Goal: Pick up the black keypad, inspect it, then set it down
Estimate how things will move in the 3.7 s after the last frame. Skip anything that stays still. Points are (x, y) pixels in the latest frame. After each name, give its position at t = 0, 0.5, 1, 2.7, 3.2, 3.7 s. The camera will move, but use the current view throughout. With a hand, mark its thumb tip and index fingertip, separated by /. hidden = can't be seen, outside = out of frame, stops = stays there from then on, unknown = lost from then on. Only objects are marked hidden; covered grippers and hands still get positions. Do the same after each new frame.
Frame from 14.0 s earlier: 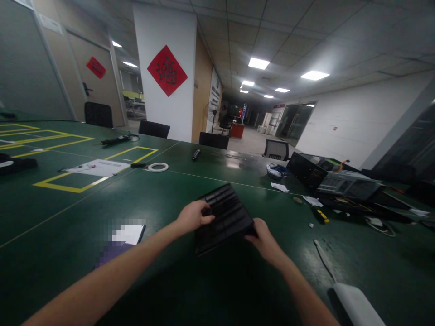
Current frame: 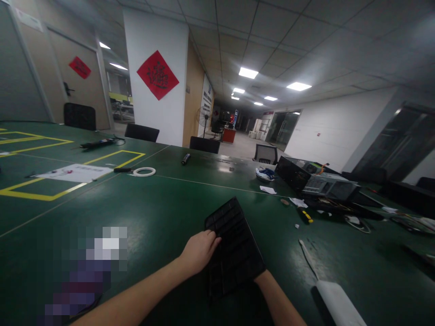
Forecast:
black keypad: (233, 247) (233, 248) (228, 242) hidden (144, 196) (153, 197)
left hand: (219, 238)/(215, 246) (213, 238)/(214, 236) (212, 241)/(212, 232) unknown

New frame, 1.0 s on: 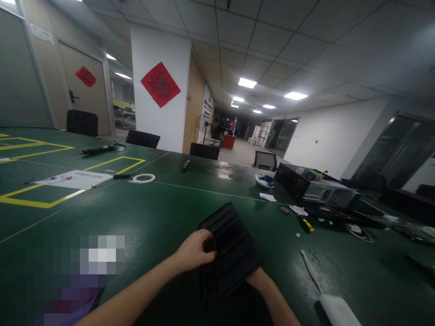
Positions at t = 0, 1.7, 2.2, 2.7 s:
black keypad: (228, 252) hidden (144, 203) (153, 205)

